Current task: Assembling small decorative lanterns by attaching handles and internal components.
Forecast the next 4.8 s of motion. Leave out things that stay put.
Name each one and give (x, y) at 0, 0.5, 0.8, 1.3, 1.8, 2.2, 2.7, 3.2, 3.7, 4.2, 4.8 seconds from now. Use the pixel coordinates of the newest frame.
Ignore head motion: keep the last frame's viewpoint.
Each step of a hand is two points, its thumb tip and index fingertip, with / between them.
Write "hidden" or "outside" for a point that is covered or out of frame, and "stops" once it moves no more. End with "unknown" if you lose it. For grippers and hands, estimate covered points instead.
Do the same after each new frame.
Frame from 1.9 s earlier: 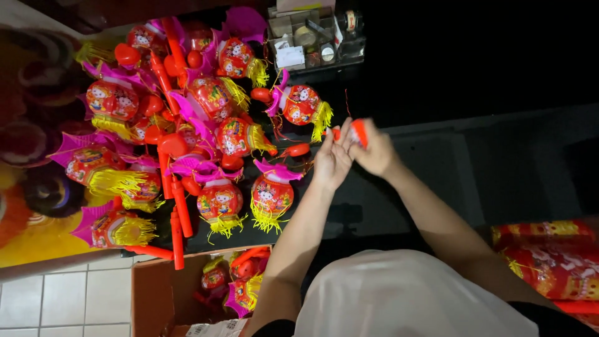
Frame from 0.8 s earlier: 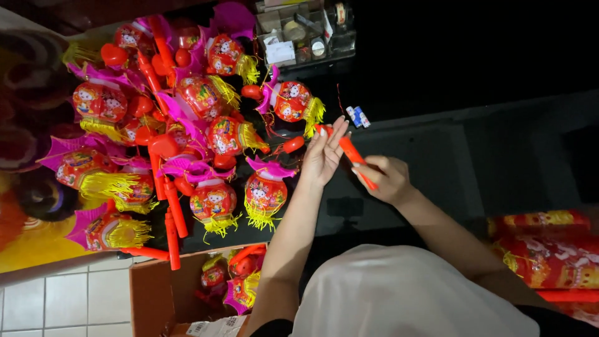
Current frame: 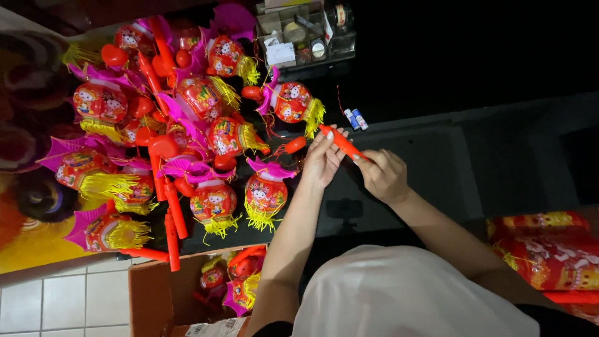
right hand: (359, 158)/(359, 159) (358, 164)/(369, 159) (356, 162)/(365, 153) (358, 162)/(367, 165) (359, 159)/(365, 158) (361, 155)/(368, 147) (362, 155)/(367, 150) (364, 153)/(368, 155) (360, 156)/(365, 150) stops

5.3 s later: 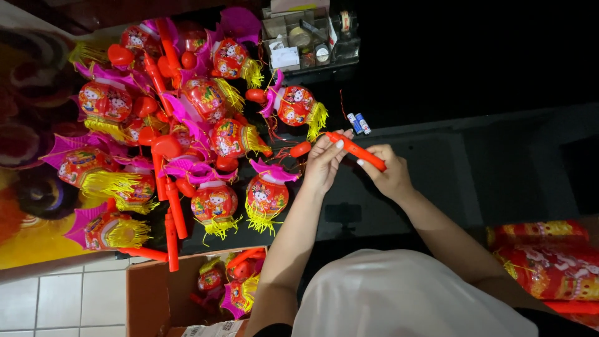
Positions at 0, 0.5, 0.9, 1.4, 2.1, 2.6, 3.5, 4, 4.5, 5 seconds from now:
red plastic lantern handle: (358, 152) (359, 152) (359, 156) (390, 158) (260, 236) (246, 263) stops
red lantern with pink roof and yellow tassel: (268, 195) (268, 195) (268, 195) (342, 159) (254, 276) (246, 280) (239, 296) stops
red lantern with pink roof and yellow tassel: (295, 105) (295, 105) (295, 105) (295, 105) (295, 105) (295, 105) (293, 107) (322, 108) (351, 119) (319, 129)
red plastic lantern handle: hidden hidden hidden hidden hidden hidden hidden (261, 130) (288, 118) (292, 146)
left hand: (343, 143)/(342, 130) (344, 145)/(344, 132) (346, 153)/(347, 133) (335, 219)/(323, 195) (238, 289)/(239, 274) (245, 285)/(240, 291) (297, 167)/(274, 157) (307, 152)/(267, 139) (304, 122)/(297, 115) (286, 138)/(298, 130)
right hand: (361, 162)/(368, 152) (361, 162)/(367, 154) (371, 151)/(380, 175) (403, 165)/(391, 164) (281, 244)/(277, 237) (256, 285)/(243, 259) (283, 132)/(289, 85) (311, 132)/(324, 92) (360, 135)/(361, 101) (324, 152)/(335, 119)

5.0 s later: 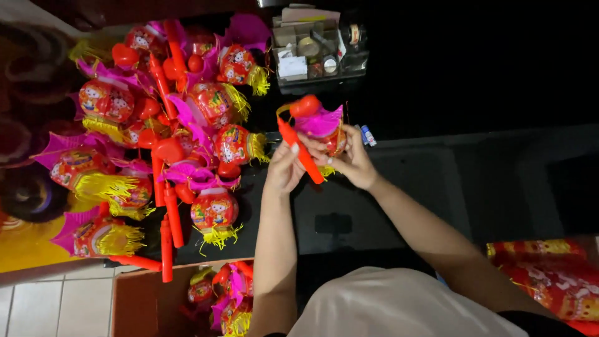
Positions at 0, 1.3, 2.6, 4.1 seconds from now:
red lantern with pink roof and yellow tassel: (325, 137) (340, 141) (315, 140) (325, 142)
red plastic lantern handle: (300, 152) (370, 141) (364, 134) (369, 133)
left hand: (294, 143)/(307, 135) (275, 139)/(286, 139) (309, 153)/(294, 121) (320, 157)/(301, 131)
right hand: (330, 159)/(343, 126) (365, 147)/(370, 135) (366, 129)/(363, 123) (356, 140)/(356, 129)

